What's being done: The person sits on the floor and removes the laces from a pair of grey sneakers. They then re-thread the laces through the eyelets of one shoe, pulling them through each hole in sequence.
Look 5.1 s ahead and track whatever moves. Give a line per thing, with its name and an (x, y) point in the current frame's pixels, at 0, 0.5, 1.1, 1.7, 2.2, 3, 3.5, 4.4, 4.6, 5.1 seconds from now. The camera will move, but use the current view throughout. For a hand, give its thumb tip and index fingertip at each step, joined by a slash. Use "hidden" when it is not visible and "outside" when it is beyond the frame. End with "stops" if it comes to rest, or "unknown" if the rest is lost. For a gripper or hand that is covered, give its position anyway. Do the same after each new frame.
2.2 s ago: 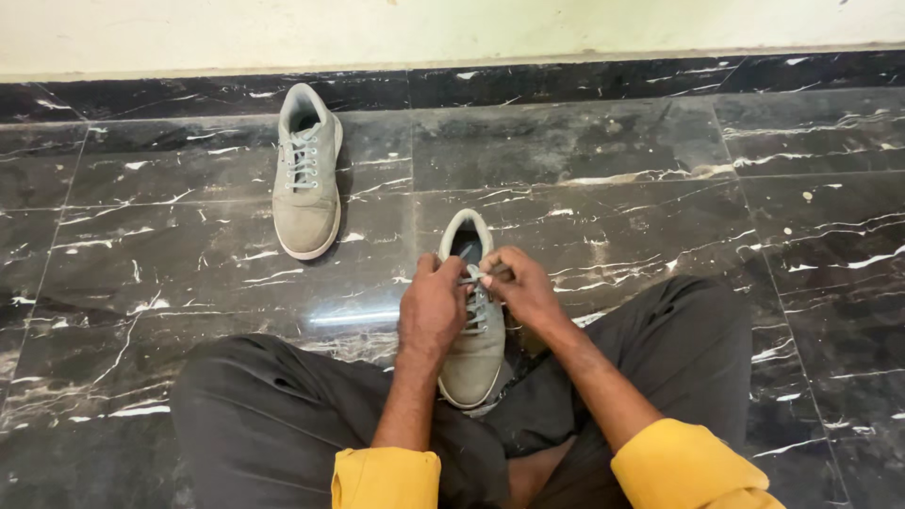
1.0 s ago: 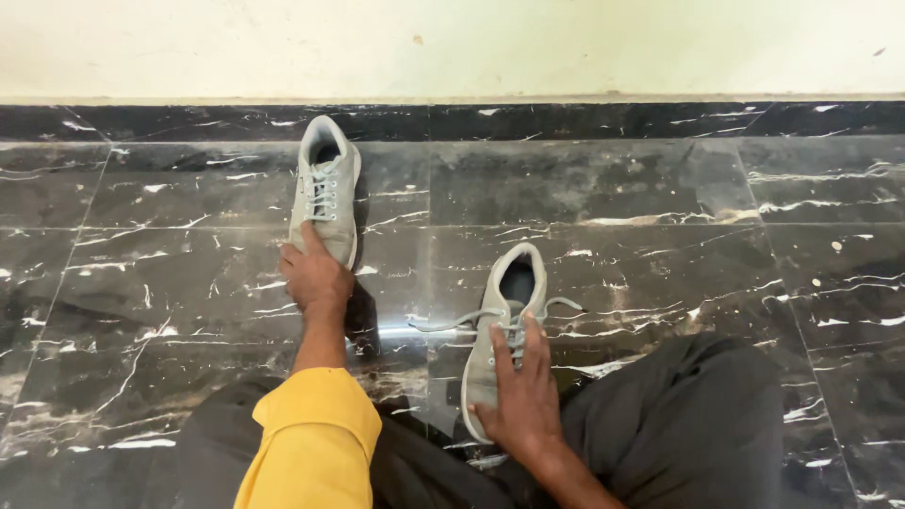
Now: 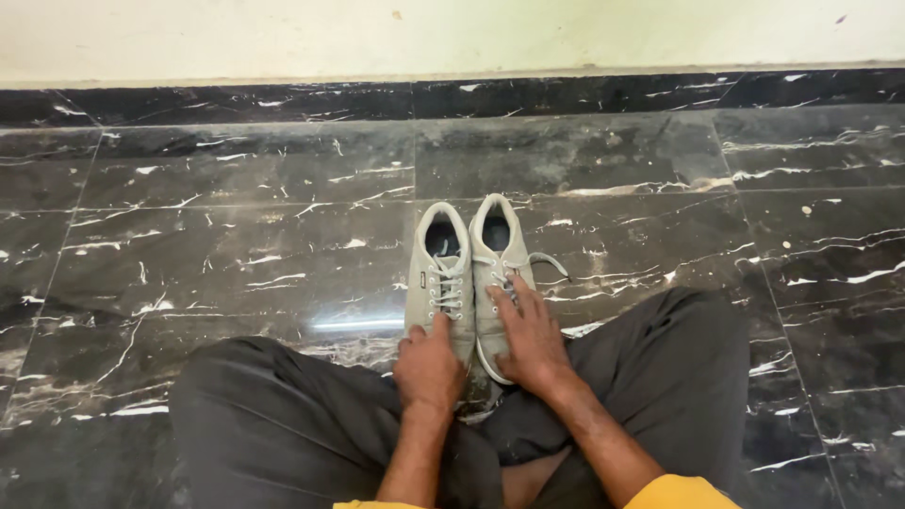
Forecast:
light grey shoelace: (509, 273) (496, 293) (492, 287) (496, 284) (504, 290) (512, 284) (511, 292) (510, 308) (508, 332) (515, 319)
left hand: (446, 346)/(440, 325) (503, 335)/(489, 288) (507, 346)/(483, 279) (513, 341)/(480, 273) (507, 326)/(482, 249) (521, 348)/(468, 283) (523, 344)/(473, 281) (519, 344)/(467, 280) stops
right hand: (497, 351)/(492, 283) (501, 281)/(508, 271) (503, 295)/(503, 301) (515, 285)/(514, 290) (537, 279)/(528, 278) (509, 312)/(516, 307) (509, 313)/(507, 313) (522, 351)/(517, 343) (527, 408)/(510, 409) (549, 380)/(530, 379)

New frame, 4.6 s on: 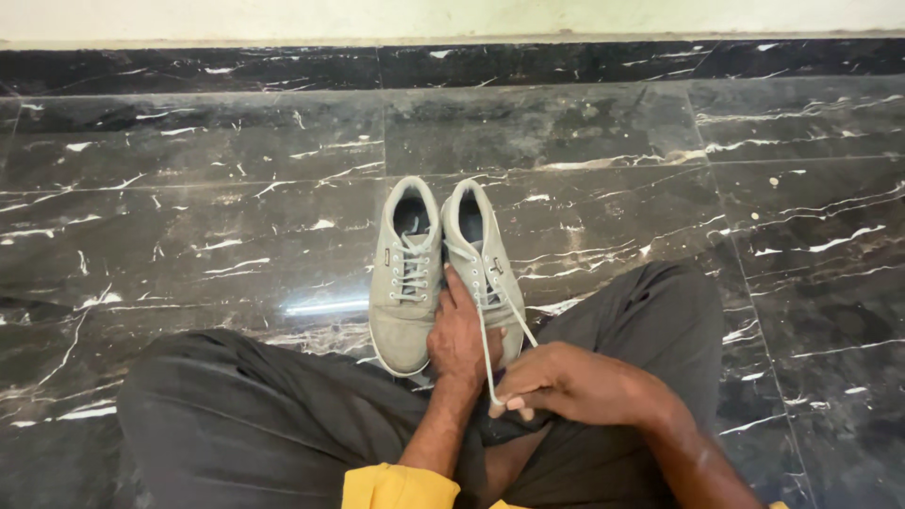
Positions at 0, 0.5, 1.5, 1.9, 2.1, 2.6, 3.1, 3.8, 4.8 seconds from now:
light grey shoelace: (498, 325) (502, 308) (490, 294) (490, 294) (492, 292) (507, 288) (543, 263) (514, 275) (564, 333)
left hand: (505, 332)/(443, 267) (506, 331)/(444, 267) (509, 331)/(453, 265) (494, 312)/(450, 258) (475, 290)/(475, 265) (489, 277)/(497, 252) (497, 315)/(476, 246) (490, 319)/(480, 243) (500, 331)/(477, 243)
right hand: (516, 402)/(498, 403) (536, 369)/(516, 369) (523, 296)/(527, 253) (505, 304)/(505, 256) (505, 311)/(505, 258) (507, 308)/(509, 259) (540, 265)/(542, 236) (494, 333)/(497, 330) (601, 339)/(583, 337)

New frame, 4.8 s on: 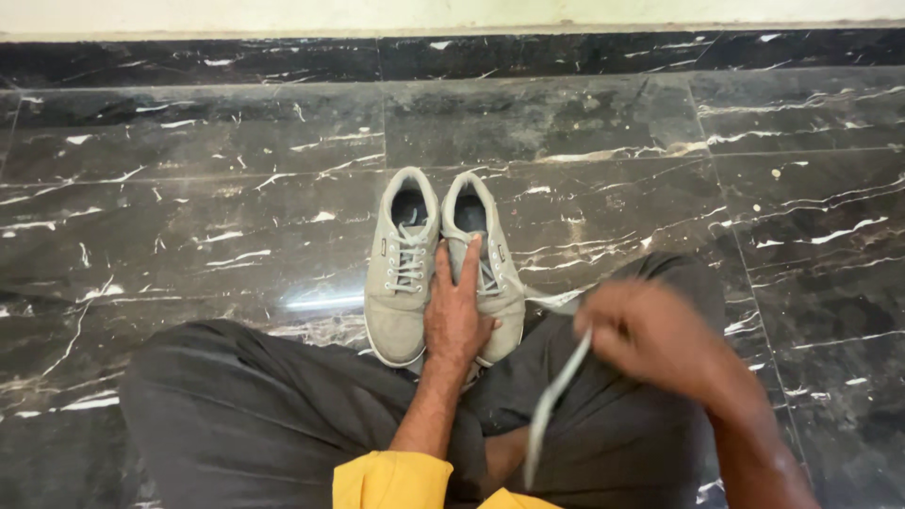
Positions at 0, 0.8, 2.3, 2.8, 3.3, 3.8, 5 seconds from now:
light grey shoelace: (560, 325) (506, 279) (497, 331) (558, 274) (578, 131) (549, 232) (541, 250)
left hand: (496, 324)/(472, 236) (501, 313)/(464, 248) (497, 309)/(450, 248) (514, 336)/(446, 250) (509, 331)/(442, 247) (438, 278)/(407, 246) (453, 302)/(374, 262)
right hand: (596, 330)/(579, 329) (496, 324)/(501, 312) (493, 306)/(496, 298) (593, 198)/(593, 208) (599, 77)/(611, 96) (581, 227)/(580, 202) (570, 254)/(566, 224)

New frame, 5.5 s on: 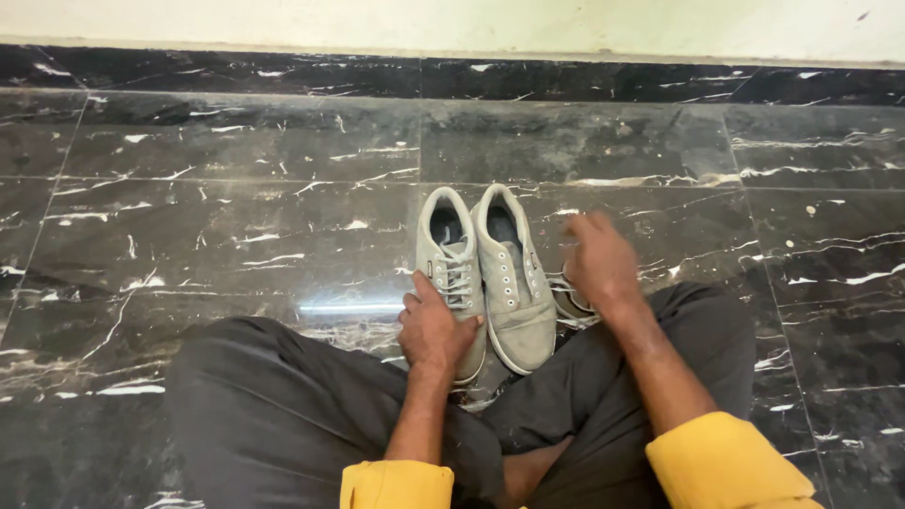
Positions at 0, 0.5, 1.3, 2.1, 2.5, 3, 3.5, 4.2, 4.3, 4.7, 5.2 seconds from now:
grey sneaker: (451, 280) (453, 282) (461, 286) (461, 286) (460, 310) (456, 308) (454, 299) (454, 285) stops
light grey shoelace: (457, 279) (447, 275) (462, 260) (470, 267) (478, 273) (456, 286) (445, 291) (437, 284) (414, 287) (445, 302) (483, 313)
left hand: (480, 319)/(411, 272) (480, 320)/(416, 271) (471, 271)/(463, 257) (463, 277)/(464, 248) (484, 287)/(472, 275) (383, 243)/(374, 238) (481, 316)/(408, 269) (469, 301)/(421, 271) (475, 305)/(421, 271) (488, 323)/(418, 274) (497, 330)/(413, 282)
right hand: (571, 256)/(568, 232) (460, 267)/(468, 255) (482, 268)/(487, 256) (490, 259)/(491, 250) (494, 258)/(496, 244) (559, 233)/(560, 201) (470, 288)/(467, 277) (458, 304)/(465, 302) (454, 313)/(456, 303) (520, 334)/(513, 336) (497, 288)/(490, 275)

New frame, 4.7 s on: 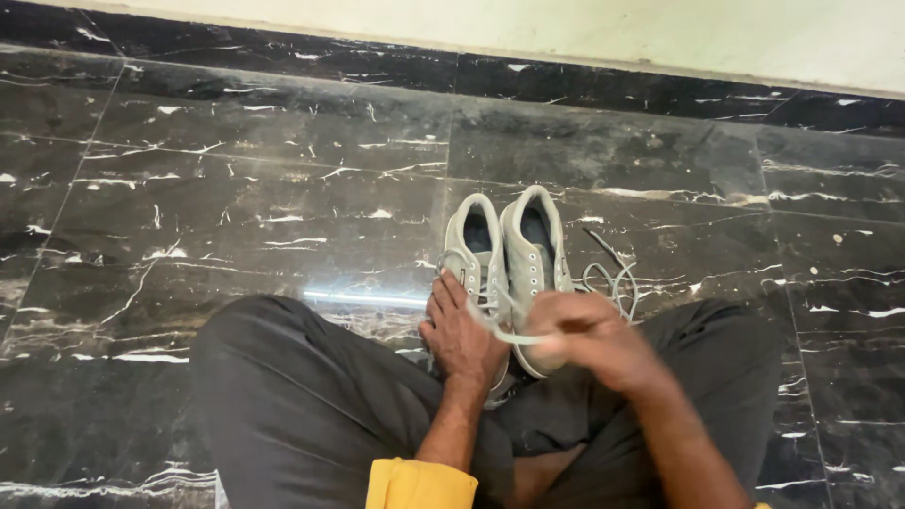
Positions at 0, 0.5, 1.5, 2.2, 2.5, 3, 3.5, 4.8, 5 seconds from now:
light grey shoelace: (498, 314) (519, 326) (499, 312) (553, 276) (494, 305) (502, 308) (499, 334) (647, 318) (597, 289)
left hand: (505, 329)/(438, 273) (514, 336)/(433, 282) (513, 334)/(437, 281) (515, 334)/(435, 278) (507, 329)/(436, 283) (505, 328)/(440, 281) (489, 318)/(438, 273) (517, 332)/(440, 278) (517, 330)/(438, 277)
right hand: (544, 345)/(536, 345) (519, 295)/(513, 282) (544, 358)/(539, 356) (648, 235)/(650, 216) (498, 304)/(495, 295) (497, 335)/(508, 333) (520, 407)/(511, 399) (722, 305)/(706, 316) (649, 292)/(661, 268)

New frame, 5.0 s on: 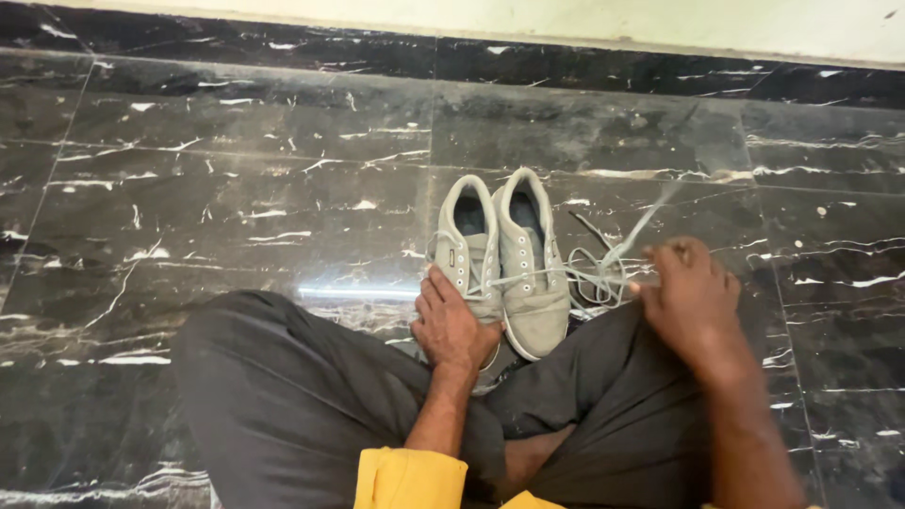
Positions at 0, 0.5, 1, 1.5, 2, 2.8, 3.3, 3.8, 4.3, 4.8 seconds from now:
grey sneaker: (532, 263) (532, 263) (532, 263) (532, 263) (532, 263) (532, 263) (532, 263) (532, 263) (531, 261) (490, 209)
grey sneaker: (468, 269) (468, 266) (466, 264) (465, 262) (465, 261) (466, 260) (464, 261) (460, 264) (464, 262) (424, 211)
light grey shoelace: (587, 271) (518, 279) (553, 342) (505, 328) (544, 238) (550, 238) (656, 249) (624, 259) (614, 266) (614, 266)
left hand: (508, 315)/(427, 265) (481, 308)/(430, 272) (503, 317)/(427, 271) (500, 317)/(427, 273) (501, 316)/(424, 272) (504, 317)/(425, 272) (502, 318)/(423, 271) (501, 320)/(420, 271) (493, 333)/(419, 272) (453, 278)/(389, 219)
right hand: (638, 272)/(650, 247) (479, 308)/(479, 300) (669, 387)/(669, 405) (523, 290)/(517, 274) (642, 172)/(648, 203) (582, 225)/(581, 218) (714, 206)/(714, 223) (645, 249)/(664, 220) (540, 341)/(563, 295) (496, 286)/(524, 233)

